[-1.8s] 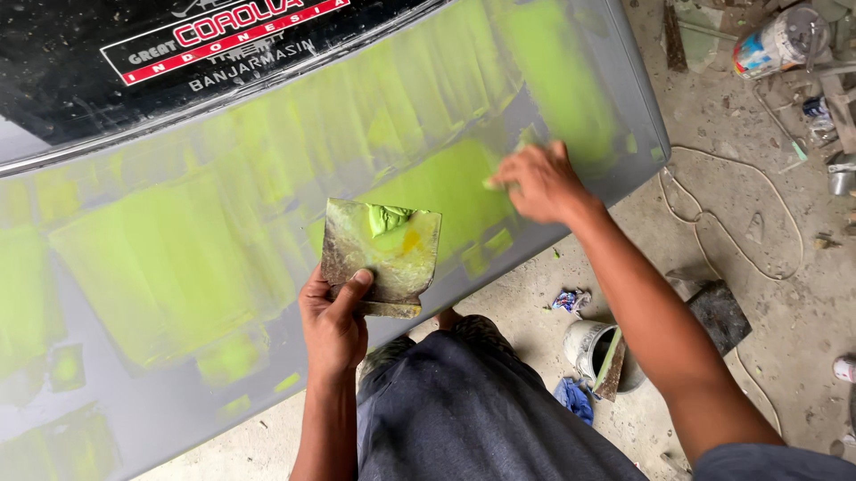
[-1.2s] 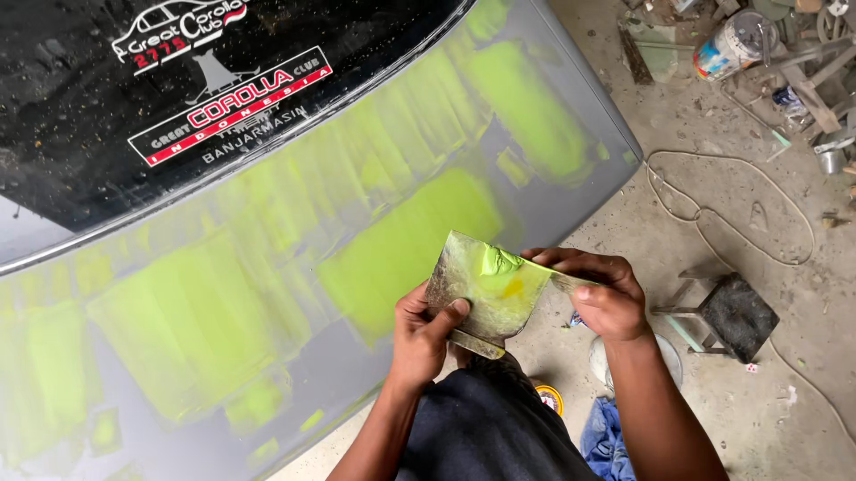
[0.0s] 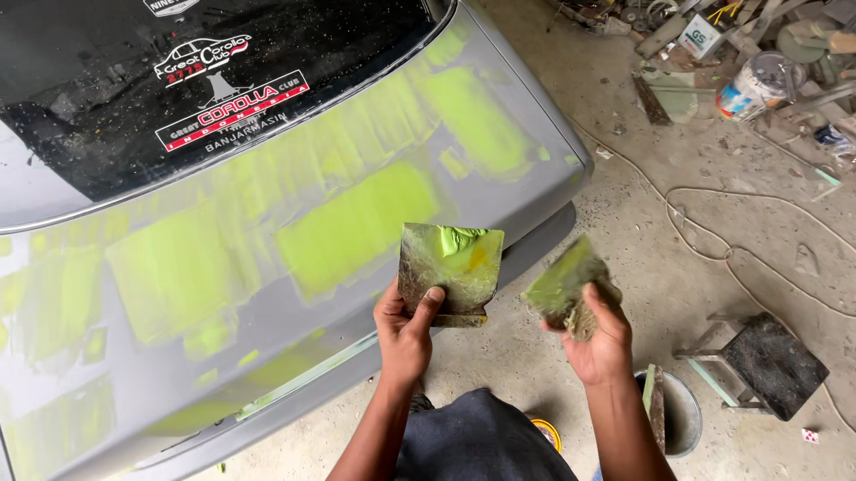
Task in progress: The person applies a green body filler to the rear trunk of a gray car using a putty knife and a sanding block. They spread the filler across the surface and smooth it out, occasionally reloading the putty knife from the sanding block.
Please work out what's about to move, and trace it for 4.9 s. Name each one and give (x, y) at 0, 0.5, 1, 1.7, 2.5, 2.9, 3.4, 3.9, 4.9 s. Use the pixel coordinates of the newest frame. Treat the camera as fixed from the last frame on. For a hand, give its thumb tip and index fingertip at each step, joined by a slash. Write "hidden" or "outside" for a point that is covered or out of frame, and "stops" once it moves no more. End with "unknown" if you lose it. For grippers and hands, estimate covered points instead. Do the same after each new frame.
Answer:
wide metal putty knife with green filler blob and yellow spot: (449, 271) (489, 290) (518, 318) (539, 341) (495, 259) (419, 162) (358, 133) (346, 131) (360, 149)
metal spreader with green-smeared edge: (572, 287) (554, 281) (594, 288) (596, 295) (553, 251) (527, 155) (528, 61) (433, 70) (463, 118)
left hand: (439, 287)/(437, 287) (498, 314)/(498, 285) (517, 338)/(513, 292) (517, 353)/(514, 343) (501, 278)/(496, 242) (427, 182)/(414, 155) (356, 147)/(350, 141) (343, 139)/(342, 139) (356, 161)/(352, 158)
right hand: (590, 286)/(584, 274) (565, 287)/(569, 286) (600, 299)/(610, 282) (618, 299)/(588, 304) (546, 289)/(524, 251) (564, 148)/(525, 142) (568, 51)/(531, 35) (440, 86)/(417, 70) (470, 137)/(446, 127)

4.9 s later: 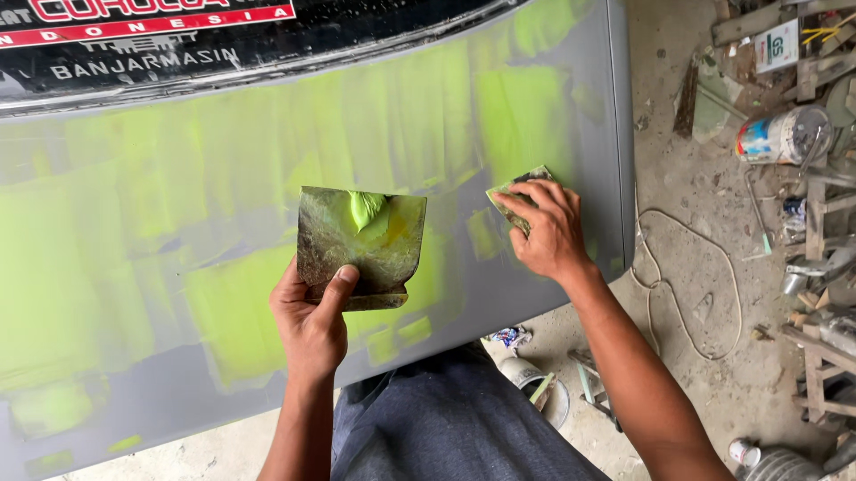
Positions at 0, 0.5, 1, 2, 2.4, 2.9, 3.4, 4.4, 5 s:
wide metal putty knife with green filler blob and yellow spot: (358, 246) (341, 243) (324, 237) (344, 233) (367, 232) (338, 226) (336, 215) (379, 233) (377, 232)
metal spreader with green-smeared edge: (523, 198) (528, 266) (547, 244) (517, 213) (531, 276) (527, 86) (526, 77) (538, 213) (555, 267)
left hand: (347, 269)/(341, 265) (335, 264)/(322, 258) (318, 261)/(304, 252) (333, 260)/(323, 257) (351, 256)/(342, 254) (328, 251)/(322, 248) (326, 240)/(319, 235) (365, 259)/(356, 255) (360, 258)/(355, 253)
right hand: (519, 229)/(495, 199) (523, 294)/(499, 263) (549, 266)/(522, 234) (520, 242)/(493, 224) (530, 307)/(504, 286) (523, 118)/(506, 73) (526, 104)/(504, 66) (540, 244)/(513, 216) (559, 298)/(531, 273)

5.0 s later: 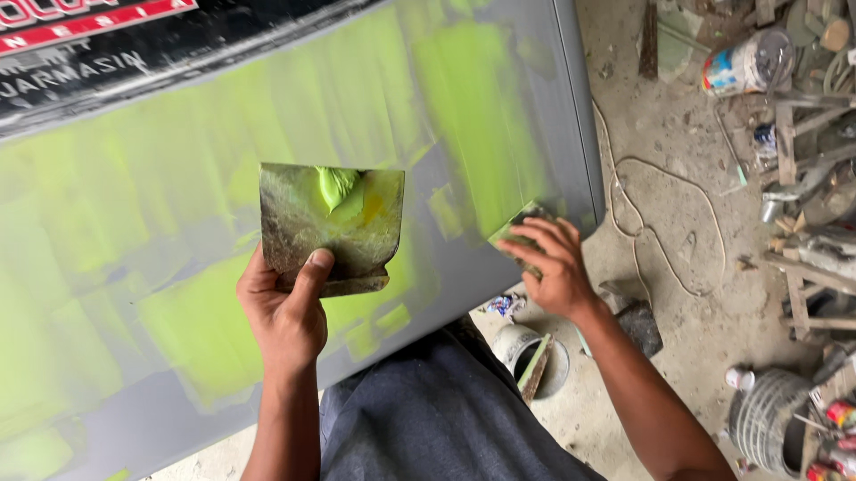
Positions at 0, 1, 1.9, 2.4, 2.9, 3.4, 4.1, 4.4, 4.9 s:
wide metal putty knife with green filler blob and yellow spot: (330, 227) (308, 225) (431, 272) (478, 283) (456, 246) (360, 212) (343, 201) (362, 217) (388, 225)
metal spreader with green-smeared edge: (524, 234) (478, 114) (556, 250) (553, 244) (514, 242) (486, 41) (495, 81) (514, 156) (529, 247)
left hand: (317, 256)/(310, 252) (297, 253)/(289, 250) (412, 291)/(408, 282) (453, 297)/(449, 291) (450, 275)/(449, 228) (352, 239)/(354, 218) (333, 227)/(334, 218) (354, 243)/(351, 236) (376, 251)/(373, 246)
right hand: (533, 263)/(501, 243) (489, 145)/(461, 131) (565, 280)/(554, 237) (557, 265)/(531, 242) (518, 277)/(472, 256) (497, 68)/(468, 28) (501, 112)/(469, 84) (516, 188)/(488, 164) (528, 276)/(501, 253)

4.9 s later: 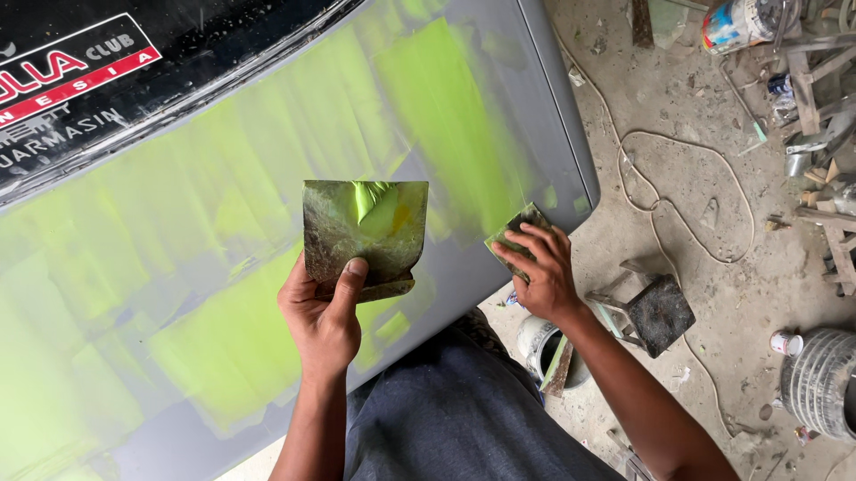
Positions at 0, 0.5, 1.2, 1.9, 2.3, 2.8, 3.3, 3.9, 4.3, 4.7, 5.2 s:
wide metal putty knife with green filler blob and yellow spot: (364, 238) (325, 241) (311, 237) (341, 236) (311, 231) (302, 219) (321, 224) (364, 236) (340, 231) (292, 236) (326, 236)
metal spreader with green-smeared edge: (520, 238) (458, 56) (466, 111) (518, 225) (463, 42) (467, 19) (489, 82) (535, 208) (536, 141) (462, 20) (504, 136)
left hand: (356, 264)/(351, 260) (317, 268)/(317, 260) (314, 264)/(307, 256) (339, 260)/(335, 254) (305, 258)/(304, 257) (296, 242)/(295, 241) (314, 250)/(311, 256) (359, 261)/(355, 256) (334, 257)/(332, 252) (287, 262)/(284, 258) (319, 261)/(315, 255)
right hand: (524, 268)/(492, 248) (463, 87)/(436, 48) (483, 141)/(451, 132) (526, 252)/(498, 239) (478, 75)/(443, 36) (482, 51)/(444, 19) (502, 111)/(469, 87) (542, 236)/(511, 218) (540, 168)/(516, 136) (472, 47)/(437, 21) (518, 163)/(488, 155)

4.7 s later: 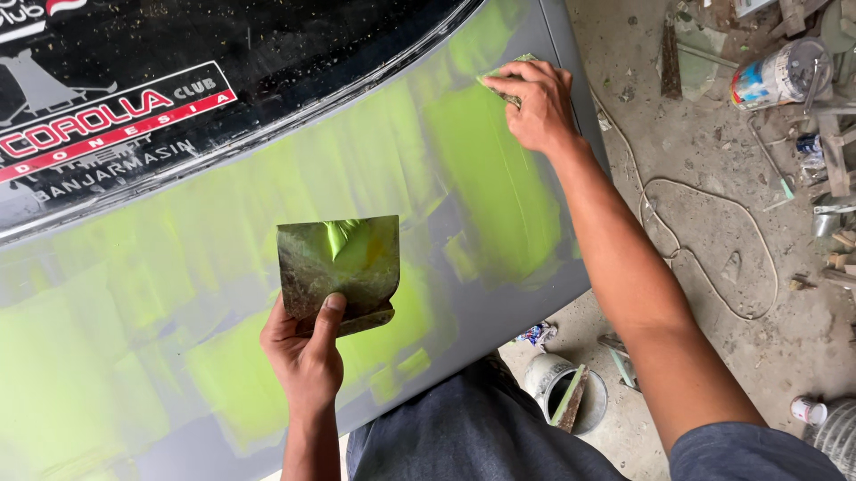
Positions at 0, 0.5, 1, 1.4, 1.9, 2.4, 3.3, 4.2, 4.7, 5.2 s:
wide metal putty knife with green filler blob and yellow spot: (340, 274) (369, 275) (388, 273) (365, 266) (367, 258) (387, 265) (411, 271) (396, 265) (442, 297) (531, 332)
metal spreader with green-smeared edge: (508, 80) (539, 189) (564, 251) (526, 90) (529, 75) (549, 146) (571, 178) (549, 168) (572, 264) (617, 345)
left hand: (334, 298)/(330, 293) (361, 298)/(358, 292) (381, 297)/(377, 297) (359, 289)/(357, 289) (362, 280)/(359, 280) (380, 289)/(374, 296) (405, 291)/(403, 287) (390, 288)/(388, 280) (434, 316)/(433, 313) (510, 345)/(508, 339)
right hand: (515, 104)/(485, 79) (550, 215)/(522, 204) (573, 280)/(541, 258) (539, 120)/(506, 90) (538, 100)/(508, 75) (559, 174)/(530, 151) (583, 213)/(551, 187) (562, 192)/(535, 181) (578, 290)/(552, 276) (645, 378)/(648, 372)

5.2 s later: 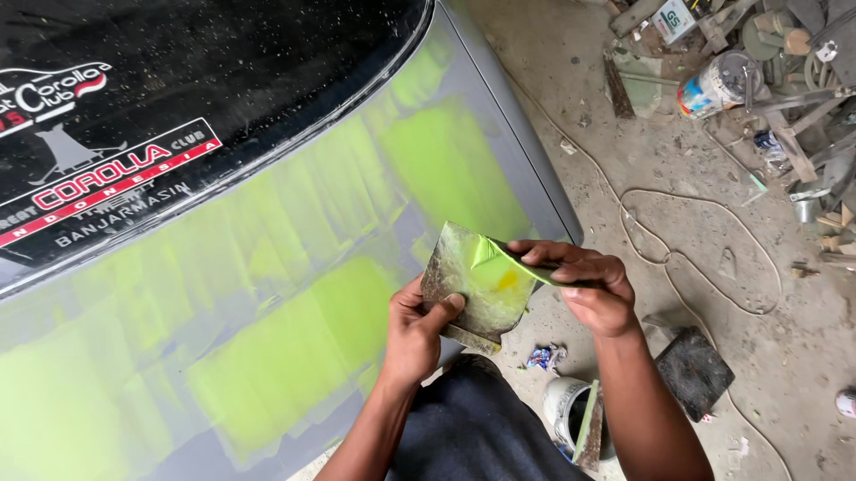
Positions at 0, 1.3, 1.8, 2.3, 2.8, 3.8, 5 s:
wide metal putty knife with green filler blob and yellow spot: (477, 285) (443, 220) (385, 227) (393, 223) (394, 257) (370, 323) (588, 456)
metal spreader with green-smeared edge: (535, 267) (509, 247) (473, 104) (522, 192) (537, 271) (533, 284) (690, 453)
left hand: (462, 299)/(459, 293) (428, 227)/(421, 220) (369, 240)/(366, 230) (379, 231)/(370, 229) (380, 268)/(371, 266) (357, 340)/(348, 333) (573, 473)/(566, 465)
right hand: (566, 295)/(558, 279) (500, 272)/(498, 280) (483, 124)/(458, 97) (534, 212)/(513, 204) (542, 288)/(525, 260) (533, 298)/(514, 279) (703, 466)/(679, 447)

